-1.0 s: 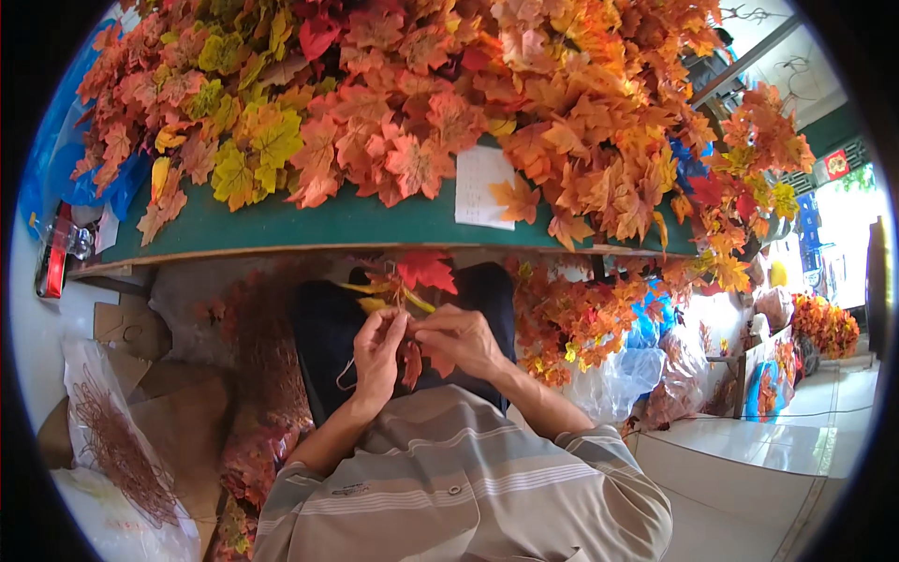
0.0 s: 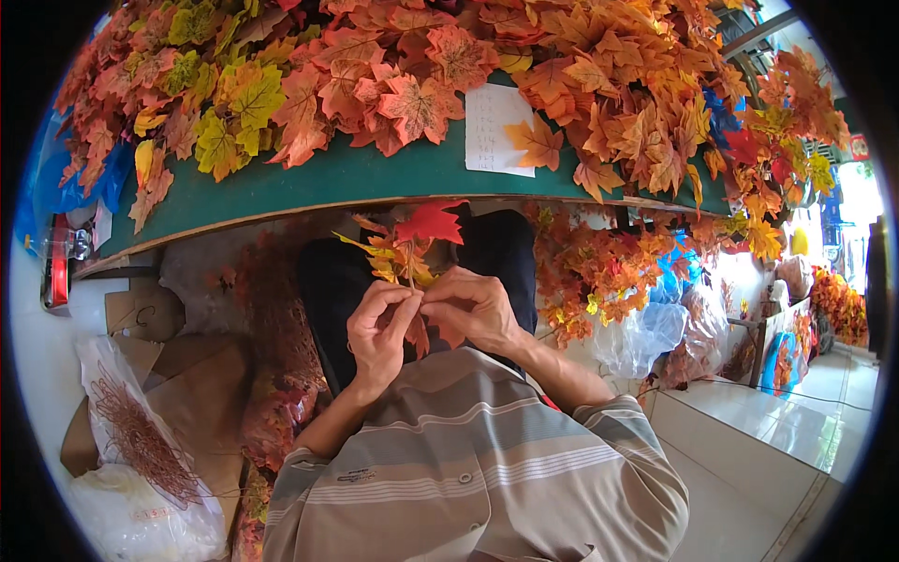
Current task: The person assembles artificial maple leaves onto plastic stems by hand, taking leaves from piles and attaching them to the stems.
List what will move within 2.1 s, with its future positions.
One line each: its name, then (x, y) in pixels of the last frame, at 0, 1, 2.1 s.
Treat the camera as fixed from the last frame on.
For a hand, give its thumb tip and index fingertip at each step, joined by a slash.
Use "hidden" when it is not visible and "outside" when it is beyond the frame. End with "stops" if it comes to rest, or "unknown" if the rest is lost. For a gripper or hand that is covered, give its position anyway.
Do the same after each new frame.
artificial maple leaf sprig: (410, 267) (419, 262) (419, 283)
left hand: (413, 298)/(413, 296) (420, 310)/(425, 307) (396, 288)/(401, 292)
right hand: (429, 309)/(427, 299) (442, 280)/(440, 272) outside

